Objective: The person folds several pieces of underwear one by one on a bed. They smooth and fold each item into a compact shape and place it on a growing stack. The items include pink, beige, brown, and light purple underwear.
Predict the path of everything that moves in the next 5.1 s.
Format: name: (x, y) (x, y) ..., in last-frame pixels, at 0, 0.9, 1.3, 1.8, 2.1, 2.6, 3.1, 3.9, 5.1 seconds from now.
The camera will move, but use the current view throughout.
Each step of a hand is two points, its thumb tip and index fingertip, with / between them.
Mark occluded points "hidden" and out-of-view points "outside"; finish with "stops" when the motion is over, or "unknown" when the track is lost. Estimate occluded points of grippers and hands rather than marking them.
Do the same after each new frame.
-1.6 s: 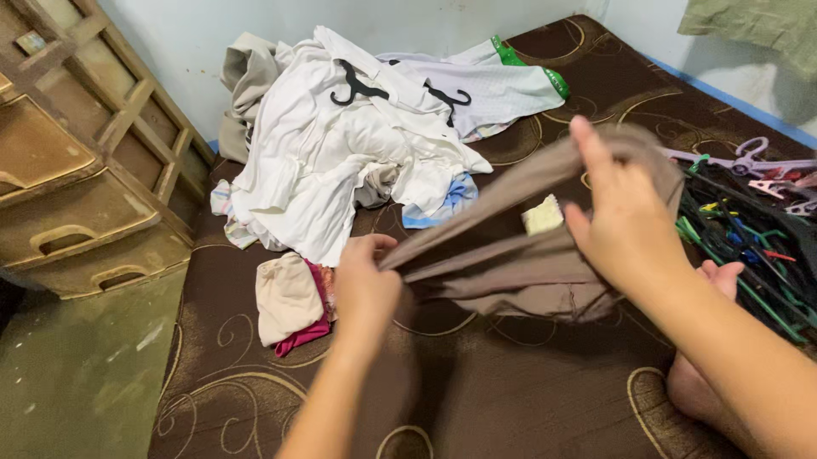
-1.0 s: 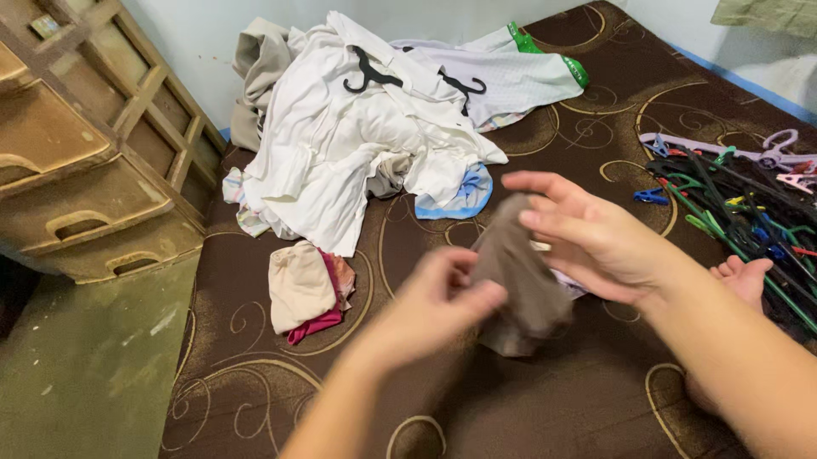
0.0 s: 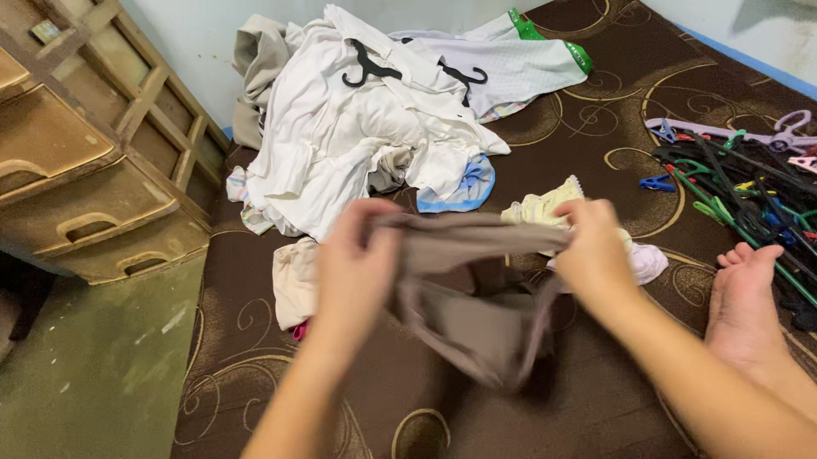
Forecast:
brown underwear: (475, 293) (498, 205) (475, 223) (504, 236) (477, 109) (481, 259) (507, 405) (467, 298) (466, 294)
left hand: (392, 229)/(394, 214) (496, 208)/(476, 151) (329, 180)/(327, 170) (297, 218)/(319, 207) (283, 210)/(296, 203) (292, 250)/(285, 245) (235, 369)/(240, 367) (459, 418)/(458, 359) (379, 291)/(344, 277)
right hand: (569, 251)/(560, 214) (470, 283)/(510, 248) (604, 238)/(600, 200) (619, 217)/(609, 223) (669, 177)/(637, 168) (671, 233)/(667, 219) (726, 269)/(719, 241) (507, 415)/(486, 379) (547, 284)/(582, 280)

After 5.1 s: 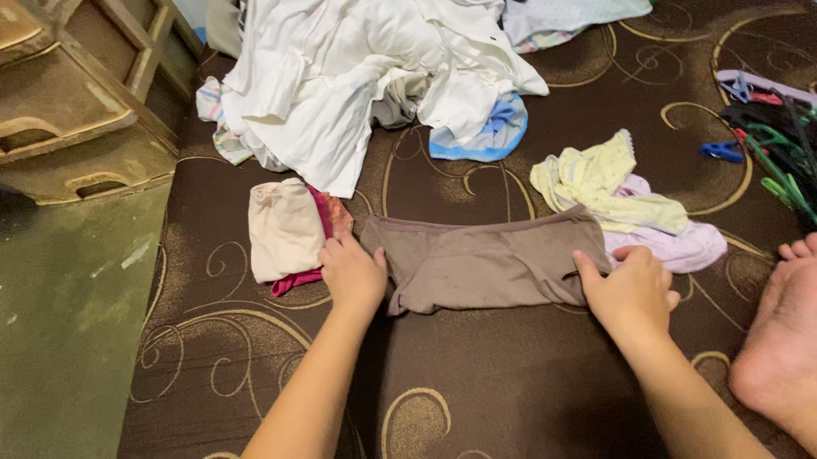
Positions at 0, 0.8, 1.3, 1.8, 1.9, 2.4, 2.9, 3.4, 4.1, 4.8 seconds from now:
brown underwear: (483, 264) (472, 267) (475, 262) (480, 264) (481, 263) (444, 256) (398, 252) (271, 217) (245, 223) (251, 312)
pale yellow underwear: (597, 189) (597, 189) (597, 189) (597, 189) (597, 189) (597, 189) (597, 189) (597, 189) (579, 166) (501, 268)
left hand: (380, 251)/(340, 232) (427, 250)/(421, 236) (459, 259)/(413, 240) (450, 300)/(467, 284) (455, 293)/(458, 277) (442, 240)/(442, 239) (392, 223)/(385, 220) (265, 217)/(234, 207) (317, 184)/(292, 159) (492, 222)/(441, 222)
right hand: (581, 261)/(624, 259) (463, 291)/(481, 278) (512, 256)/(541, 239) (509, 264)/(536, 246) (510, 263)/(535, 251) (463, 254)/(483, 230) (405, 273)/(420, 246) (505, 283)/(511, 258) (614, 157)/(622, 151) (605, 222)/(608, 206)

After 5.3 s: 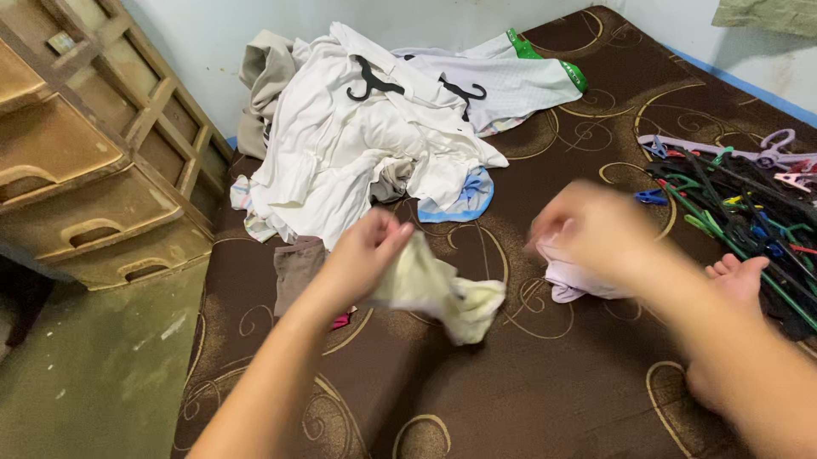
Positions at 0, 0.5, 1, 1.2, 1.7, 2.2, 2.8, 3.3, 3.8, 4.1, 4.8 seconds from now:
pale yellow underwear: (434, 287) (502, 301) (482, 268) (463, 223) (509, 198) (485, 116) (471, 223) (473, 314) (476, 371) (484, 377) (483, 372)
left hand: (408, 231)/(395, 241) (419, 262)/(406, 244) (367, 227)/(392, 214) (322, 204)/(335, 183) (340, 191)/(336, 177) (308, 175)/(307, 149) (336, 200)/(322, 198) (337, 368)/(349, 350) (403, 331)/(398, 332) (453, 288)/(428, 266) (465, 280)/(455, 269)
right hand: (536, 242)/(539, 232) (484, 251)/(485, 244) (533, 249)/(534, 246) (604, 215)/(597, 203) (619, 173)/(616, 166) (667, 148)/(647, 122) (594, 187)/(603, 177) (613, 367)/(601, 351) (512, 312)/(517, 315) (473, 287)/(485, 284) (598, 386)/(609, 355)

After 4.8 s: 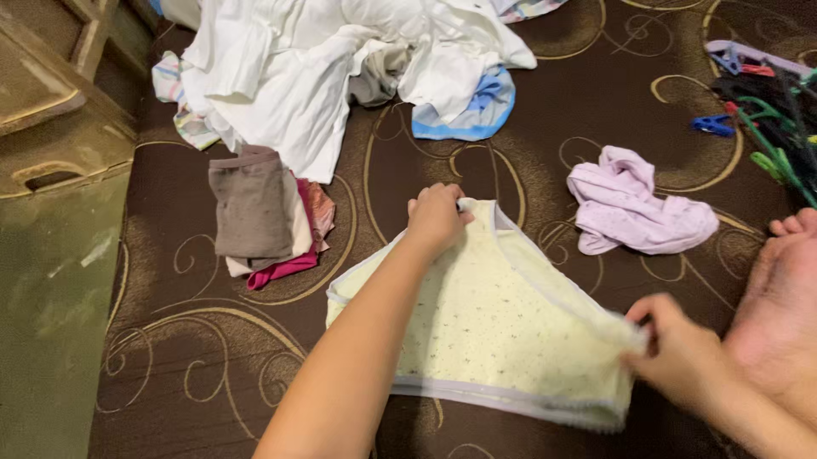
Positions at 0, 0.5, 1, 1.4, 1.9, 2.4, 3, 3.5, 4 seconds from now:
pale yellow underwear: (485, 325) (497, 318) (506, 331) (503, 332) (458, 331) (473, 336) (496, 334) (487, 331) (529, 323)
left hand: (473, 215)/(462, 199) (476, 218)/(476, 199) (486, 366)/(474, 336) (517, 350)/(511, 293) (371, 325)/(351, 320) (396, 322)/(398, 290) (457, 321)/(431, 291) (443, 321)/(428, 317) (529, 336)/(522, 320)
right hand: (624, 354)/(641, 317) (502, 226)/(509, 202) (540, 345)/(550, 316) (611, 321)/(640, 322) (506, 339)/(512, 321) (506, 366)/(509, 332) (524, 354)/(564, 310) (523, 364)/(532, 312) (542, 327)/(554, 302)

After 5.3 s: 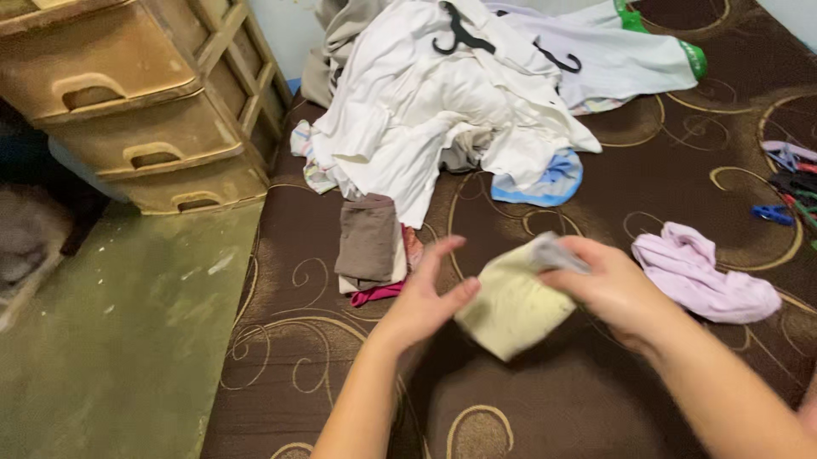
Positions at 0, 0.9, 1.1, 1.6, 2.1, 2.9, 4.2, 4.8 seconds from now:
pale yellow underwear: (517, 302) (381, 229) (383, 223) (398, 241) stops
light purple underwear: (700, 278) (700, 278) (680, 269) (646, 266) (630, 329) (638, 243) (643, 297) (609, 222)
left hand: (476, 285)/(453, 238) (377, 224)/(370, 200) (398, 233)/(369, 201) (625, 313)/(609, 235) (672, 288)/(640, 246) (469, 185)/(483, 162) (787, 196)/(802, 190) (491, 138)/(478, 139)
right hand: (543, 275)/(535, 256) (690, 273)/(698, 259) (692, 273)/(716, 251) (692, 253)/(671, 251) (670, 353)/(700, 289) outside (746, 242)/outside outside

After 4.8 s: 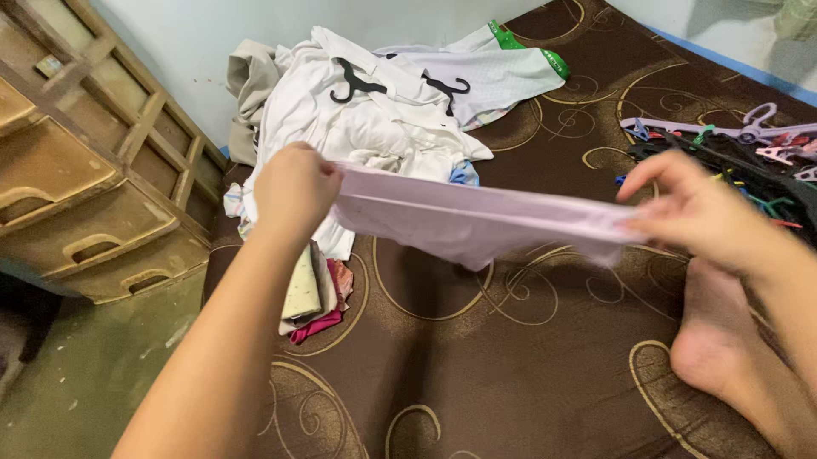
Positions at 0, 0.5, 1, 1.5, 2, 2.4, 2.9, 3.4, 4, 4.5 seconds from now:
light purple underwear: (472, 219) (471, 222) (513, 323) (480, 304) (482, 328) (479, 307) (487, 309) (459, 305) (485, 310) (431, 287)
left hand: (339, 174)/(331, 177) (326, 198)/(323, 186) (275, 305)/(284, 294) (406, 295)/(405, 281) (456, 431)/(460, 413) (445, 316)/(442, 313) (405, 297)/(391, 295) (413, 278)/(407, 266) (459, 315)/(439, 309) (427, 280)/(431, 283)
right hand: (631, 230)/(630, 201) (633, 218)/(634, 201) (722, 238)/(713, 209) (560, 288)/(561, 267) (511, 439)/(503, 416) (500, 311)/(499, 306) (571, 285)/(586, 282) (482, 314)/(485, 307) (514, 305)/(527, 300) (428, 326)/(426, 300)

